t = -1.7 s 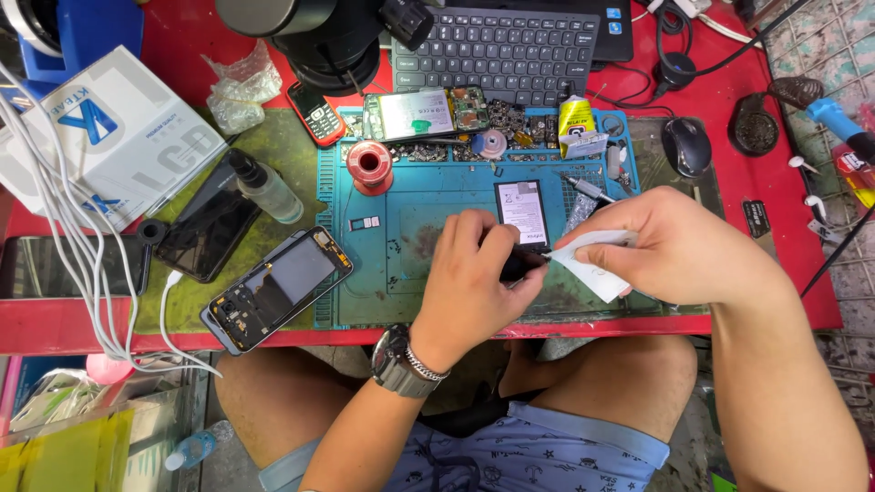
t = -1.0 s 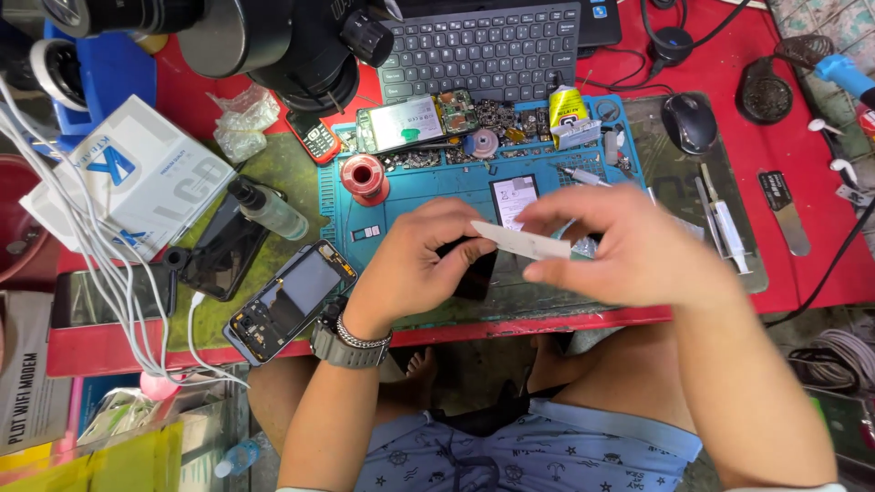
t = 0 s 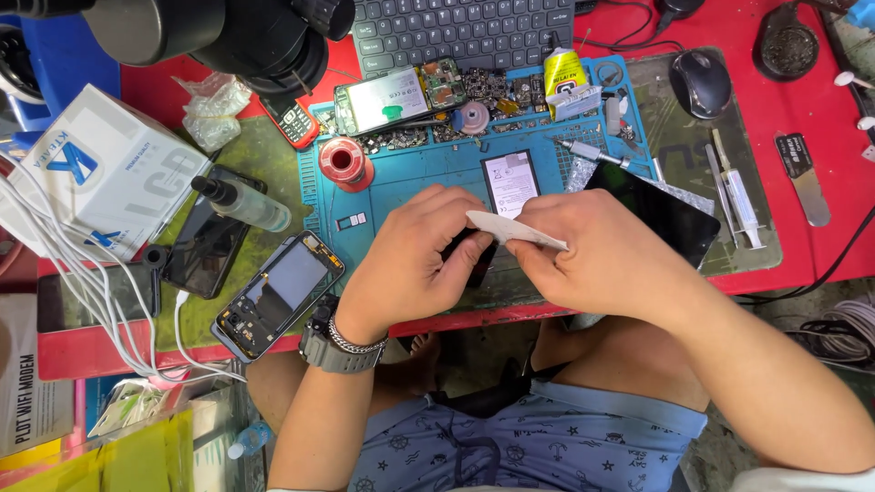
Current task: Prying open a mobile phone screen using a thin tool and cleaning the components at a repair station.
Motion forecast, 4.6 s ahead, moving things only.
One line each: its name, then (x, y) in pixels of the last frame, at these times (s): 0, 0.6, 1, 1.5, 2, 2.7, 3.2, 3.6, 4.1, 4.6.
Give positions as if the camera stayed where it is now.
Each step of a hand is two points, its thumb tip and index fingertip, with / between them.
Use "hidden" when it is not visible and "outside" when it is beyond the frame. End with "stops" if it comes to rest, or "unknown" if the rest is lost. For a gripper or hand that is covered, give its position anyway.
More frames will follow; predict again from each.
thin white prying card: (517, 230) (514, 237) (525, 251) (527, 254) (518, 254) (529, 262) (520, 278) (508, 294) (505, 297) (570, 288)
black phone mid-frame: (474, 257) (470, 261) (478, 263) (477, 265) (483, 273) (466, 253) (464, 255) (466, 260) (468, 267) (481, 281)
phone screen panel with orange flex cable: (470, 260) (466, 264) (474, 265) (473, 267) (478, 275) (463, 256) (463, 262) (463, 266) (463, 272) (478, 287)
left hand: (479, 230)/(493, 240) (479, 234)/(492, 238) (481, 240)/(493, 250) (489, 240)/(496, 252) (495, 251)/(503, 259) (483, 233)/(486, 243) (479, 237)/(490, 242) (488, 252)/(503, 258) (497, 279)/(480, 254) (423, 255)/(422, 264)
right hand: (516, 240)/(531, 261) (514, 246)/(530, 268) (520, 255)/(526, 276) (514, 253)/(518, 273) (522, 270)/(544, 287) (509, 255)/(501, 268) (501, 277)/(503, 289) (503, 290)/(509, 299) (503, 295)/(513, 304) (570, 295)/(569, 306)

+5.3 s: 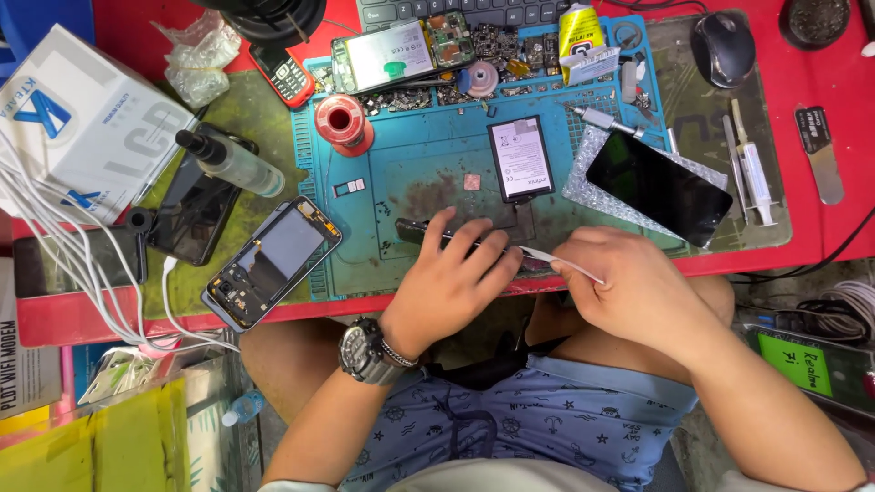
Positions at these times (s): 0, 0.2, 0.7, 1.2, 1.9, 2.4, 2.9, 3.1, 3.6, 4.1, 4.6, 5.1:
thin white prying card: (561, 262) (559, 258) (569, 252) (558, 252) (539, 248) (557, 238) (558, 267) (563, 267) (581, 278) (570, 267) (561, 267) (549, 268)
black phone mid-frame: (472, 243) (471, 244) (470, 245) (461, 238) (461, 236) (452, 232) (461, 231) (466, 231) (499, 244) (492, 252) (497, 254) (505, 255)
phone screen panel with orange flex cable: (469, 247) (469, 248) (467, 249) (459, 242) (459, 240) (450, 236) (459, 235) (464, 234) (498, 248) (489, 260) stops
left hand: (511, 263)/(515, 254) (504, 269)/(515, 254) (514, 269)/(510, 255) (502, 248)/(505, 243) (497, 247)/(500, 244) (492, 239)/(497, 233) (497, 238)/(502, 235) (496, 240)/(504, 235) (515, 275)/(512, 229) (538, 275)/(498, 245) (519, 246)/(506, 253) (515, 256)/(501, 257)
right hand: (561, 260)/(562, 275) (559, 264)/(565, 276) (558, 263)/(578, 278) (559, 255)/(573, 274) (560, 260)/(574, 269) (555, 257)/(581, 270) (531, 280)/(541, 277) (548, 276)/(554, 272) (558, 286)/(586, 309) (560, 275)/(571, 294) (556, 276)/(568, 289) (564, 284)/(585, 299)

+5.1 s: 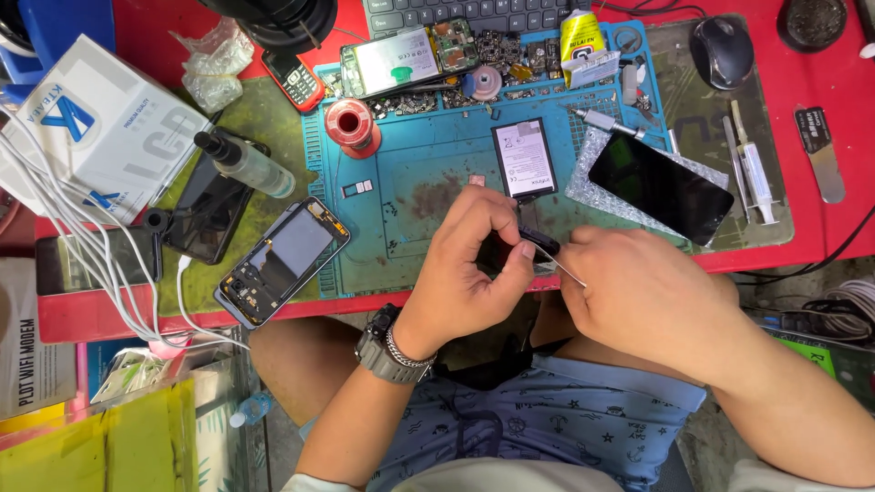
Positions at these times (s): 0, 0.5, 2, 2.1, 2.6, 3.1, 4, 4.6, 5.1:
thin white prying card: (555, 262) (567, 280) (558, 292) (557, 291) (550, 301) (585, 284) (842, 188) (815, 198) (800, 209)
black phone mid-frame: (513, 246) (516, 254) (534, 250) (534, 249) (537, 249) (507, 248) (496, 261) stops
phone screen panel with orange flex cable: (502, 253) (506, 261) (525, 259) (525, 258) (528, 260) (496, 259) (479, 282) stops
left hand: (523, 247)/(509, 248) (536, 256)/(512, 259) (541, 269)/(542, 249) (541, 269)/(541, 249) (535, 286)/(546, 257) (503, 280)/(514, 249) (482, 302)/(490, 264) (479, 299)/(487, 258) (461, 305)/(488, 259)
right hand: (569, 278)/(590, 292) (568, 285)/(588, 301) (542, 282)/(554, 301) (542, 282)/(553, 298) (545, 298)/(549, 308) (578, 306)/(582, 296) outside (832, 211)/(831, 196) (558, 312)/(549, 203)

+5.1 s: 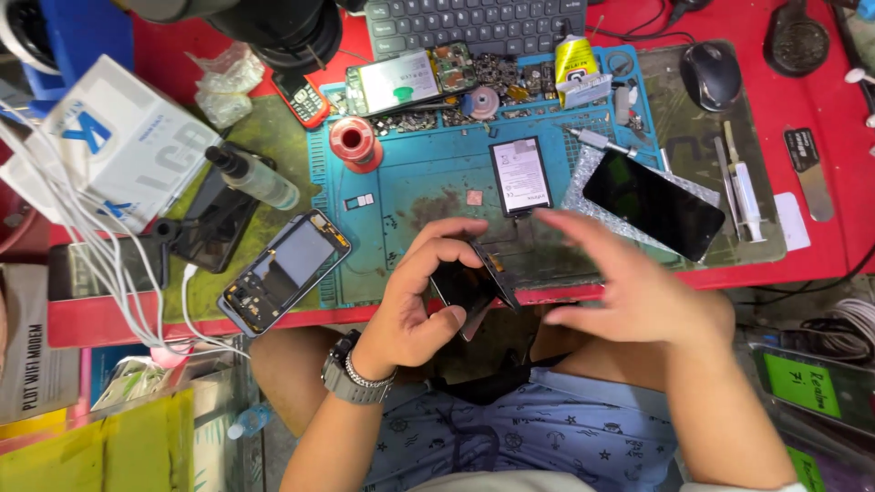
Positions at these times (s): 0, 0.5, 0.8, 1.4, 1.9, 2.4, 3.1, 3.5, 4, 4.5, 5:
black phone mid-frame: (487, 273) (543, 275) (554, 318) (507, 357) (605, 350) (617, 327) (547, 354) (565, 376) (572, 383) (547, 396) (562, 381)
phone screen panel with orange flex cable: (463, 290) (523, 276) (520, 314) (456, 341) (414, 336) (393, 311) (409, 283) (401, 267) (397, 271) (384, 279) (398, 264)
left hand: (452, 311)/(477, 266) (489, 352)/(466, 229) (511, 343)/(500, 255) (503, 368)/(501, 284) (473, 379)/(460, 291) (459, 366)/(442, 281) (455, 286)/(474, 274) (422, 273)/(442, 243) (419, 279)/(438, 243) (416, 283)/(424, 243) (429, 282)/(461, 253)
right hand: (548, 321)/(539, 215) (503, 331)/(498, 232) (504, 353)/(512, 265) (490, 389)/(494, 278) (557, 407)/(563, 280) (596, 380)/(598, 266) (496, 393)/(542, 290) (509, 406)/(562, 317) (515, 406)/(573, 327) (489, 415)/(567, 357) (539, 407)/(611, 328)

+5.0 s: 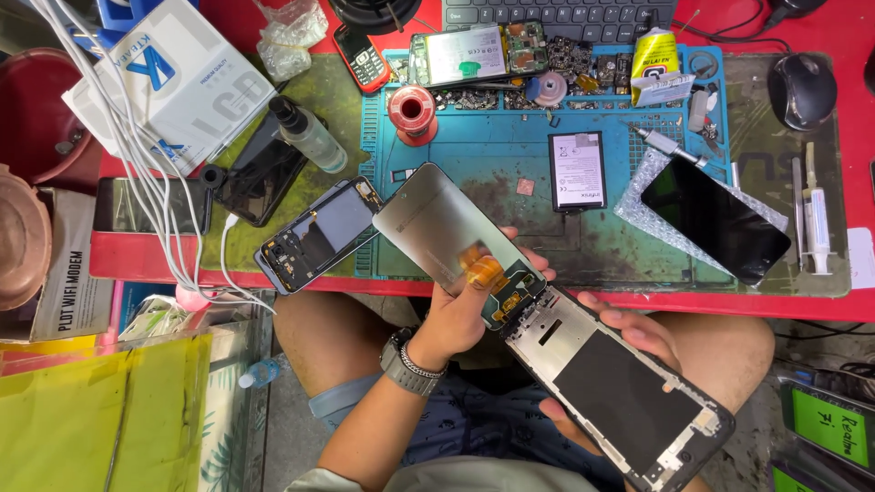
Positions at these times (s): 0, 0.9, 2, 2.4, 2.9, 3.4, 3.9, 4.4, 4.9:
black phone mid-frame: (615, 390) (628, 245) (598, 235) (595, 238) (599, 238) (619, 233) (643, 318) (629, 415) (578, 416)
phone screen panel with orange flex cable: (455, 245) (426, 314) (107, 243) (107, 206) (100, 247) (120, 239) stops
left hand: (488, 268)/(526, 243) (435, 349)/(449, 327) (89, 235)/(85, 242) (99, 198)/(75, 203) (83, 247)/(74, 269) (94, 291)/(127, 295) (503, 370)/(510, 375) (508, 366)/(502, 361) (480, 355)/(476, 361)
right hand: (586, 412)/(679, 343) (629, 267)/(621, 203) (585, 255)/(580, 202) (584, 255)/(579, 205) (587, 258)/(582, 205) (631, 256)/(612, 205) (652, 385)/(612, 258) (585, 471)/(618, 353) (541, 458)/(574, 371)

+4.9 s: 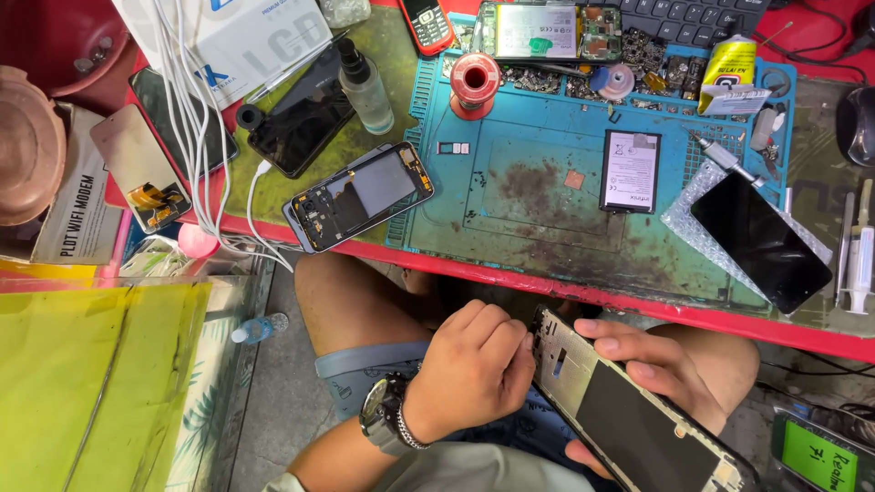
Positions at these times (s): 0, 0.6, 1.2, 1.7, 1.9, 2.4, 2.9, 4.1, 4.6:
black phone mid-frame: (632, 414) (642, 406) (592, 401) (621, 392) (635, 391) (613, 410) (590, 405) (586, 414) (639, 413)
left hand: (524, 339)/(518, 344) (520, 317)/(529, 322) (517, 325)/(514, 333) (497, 321)/(497, 332) (516, 315)/(497, 335) (522, 332)/(522, 335) (512, 319)/(496, 338) (505, 324)/(503, 328) (485, 329)/(478, 344)
right hand: (580, 451)/(639, 367) (588, 439)/(654, 352) (547, 423)/(586, 351) (569, 419)/(622, 333) (582, 421)/(642, 332) (566, 447)/(611, 361) (544, 433)/(580, 359) (543, 445)/(578, 367) (583, 458)/(643, 354)

